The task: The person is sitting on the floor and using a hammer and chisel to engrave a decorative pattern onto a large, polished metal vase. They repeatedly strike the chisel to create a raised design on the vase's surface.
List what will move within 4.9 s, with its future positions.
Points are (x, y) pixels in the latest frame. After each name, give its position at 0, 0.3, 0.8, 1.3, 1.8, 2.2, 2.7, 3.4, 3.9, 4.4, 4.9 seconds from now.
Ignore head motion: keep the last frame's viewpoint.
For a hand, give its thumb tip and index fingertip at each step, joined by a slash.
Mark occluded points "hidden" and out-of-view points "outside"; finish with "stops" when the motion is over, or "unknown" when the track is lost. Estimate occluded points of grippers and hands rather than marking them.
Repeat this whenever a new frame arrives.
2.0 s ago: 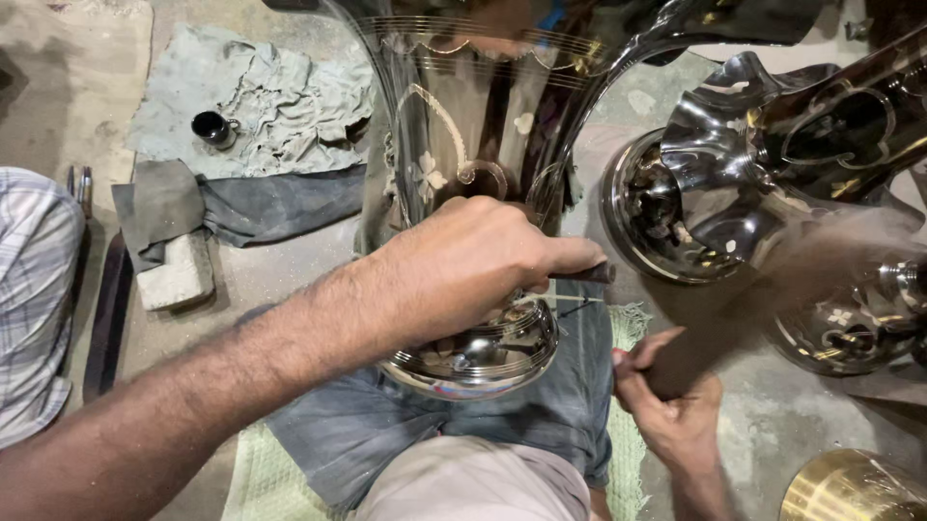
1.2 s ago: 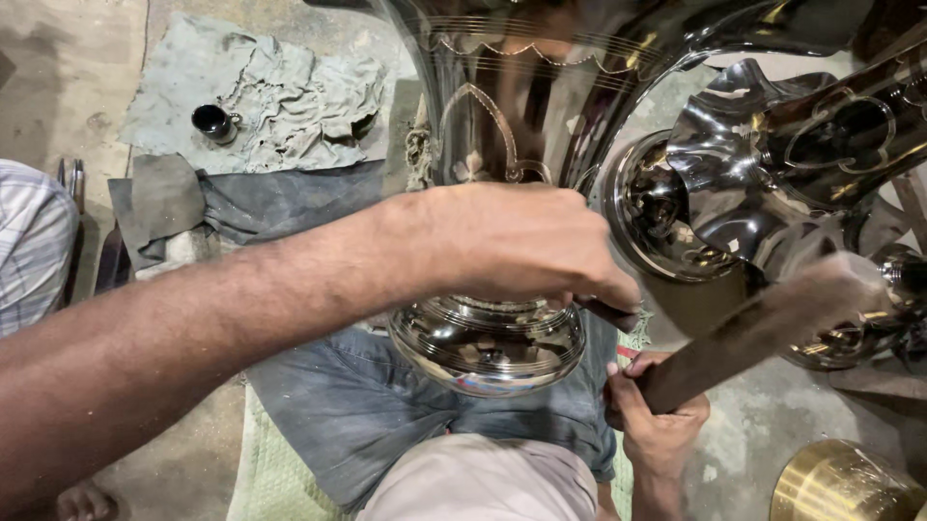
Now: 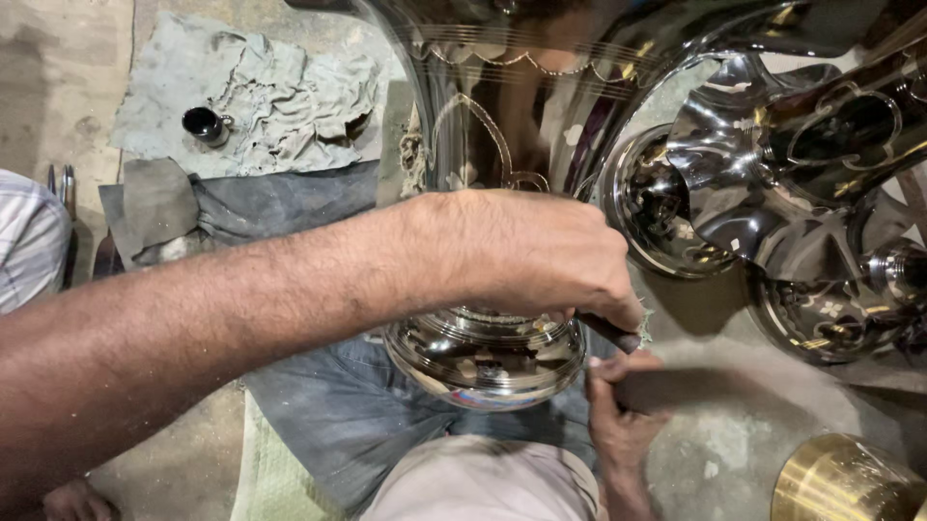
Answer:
wooden striking stick: (731, 394) (761, 405) (692, 352) (796, 388) (726, 330) (818, 373) (704, 332) (729, 376) (766, 397) (775, 457) (743, 399)
metal engraving chisel: (607, 330) (606, 320) (606, 315) (600, 309) (595, 302) (594, 300) (585, 297) (551, 272) (557, 335) (550, 335) (545, 328)
left hand: (593, 309)/(626, 319) (574, 310)/(624, 316) (570, 298)/(631, 305) (563, 289)/(628, 295) (555, 286)/(622, 283) (552, 289)/(612, 283) (539, 286)/(602, 280) (534, 272)/(582, 257) (547, 304)/(560, 313) (546, 308)/(557, 318) (528, 306)/(544, 306)
right hand: (603, 362)/(618, 372) (605, 364)/(621, 369) (633, 374)/(645, 374) (658, 368)/(684, 362) (663, 358)/(682, 357) (679, 363)/(698, 371) (676, 368)/(696, 378) (581, 366)/(606, 345) (614, 412)/(635, 411) (630, 390)/(642, 406) (651, 385)/(666, 396)

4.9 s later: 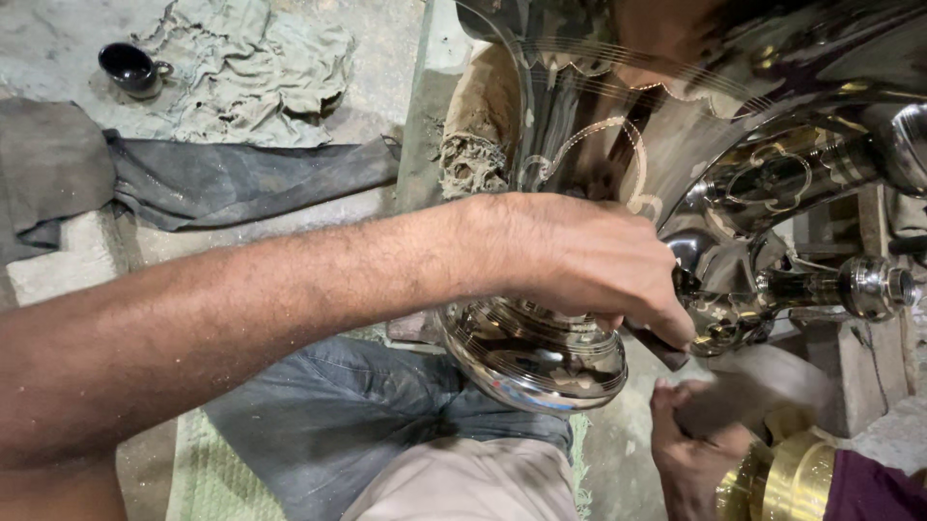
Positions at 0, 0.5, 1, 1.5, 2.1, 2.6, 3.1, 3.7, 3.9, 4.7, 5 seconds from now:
wooden striking stick: (742, 397) (733, 409) (783, 408) (729, 361) (736, 352) (849, 405) (707, 315) (666, 172) (594, 171) (595, 228) (544, 185)
metal engraving chisel: (655, 344) (652, 336) (645, 322) (632, 309) (619, 303) (617, 302) (571, 274) (486, 244) (485, 243) (484, 271) (490, 254)
left hand: (636, 323)/(653, 325) (628, 308)/(649, 318) (619, 300)/(677, 325) (608, 312)/(667, 313) (593, 302)/(654, 297) (585, 311)/(641, 292) (559, 277)/(598, 255) (511, 257)/(500, 239) (511, 253)/(500, 239) (523, 265)/(512, 255) (519, 260)/(513, 245)
right hand: (660, 386)/(678, 396) (673, 387)/(690, 397) (704, 391)/(723, 390) (712, 386)/(743, 370) (726, 375)/(747, 369) (736, 378)/(765, 366) (741, 372)/(769, 340) (744, 241)/(741, 152) (700, 218)/(675, 126) (701, 203)/(628, 154) (731, 196)/(668, 129)

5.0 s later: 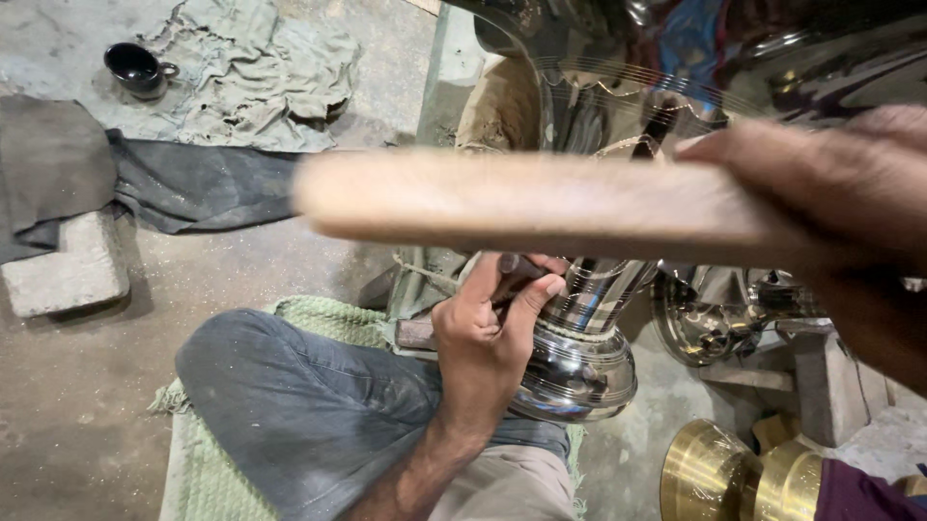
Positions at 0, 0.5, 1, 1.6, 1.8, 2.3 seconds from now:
wooden striking stick: (579, 205) (594, 250) (594, 241) (602, 245) (605, 251) (595, 216)
left hand: (550, 276)/(543, 261) (540, 290)/(521, 297) (551, 290)/(545, 278) (556, 290)/(554, 274) stops
right hand: (761, 222)/(705, 158) (742, 259)/(721, 206) (773, 248)/(748, 206) (767, 254)/(743, 212) (759, 246)/(743, 212) (832, 248)/(806, 177)

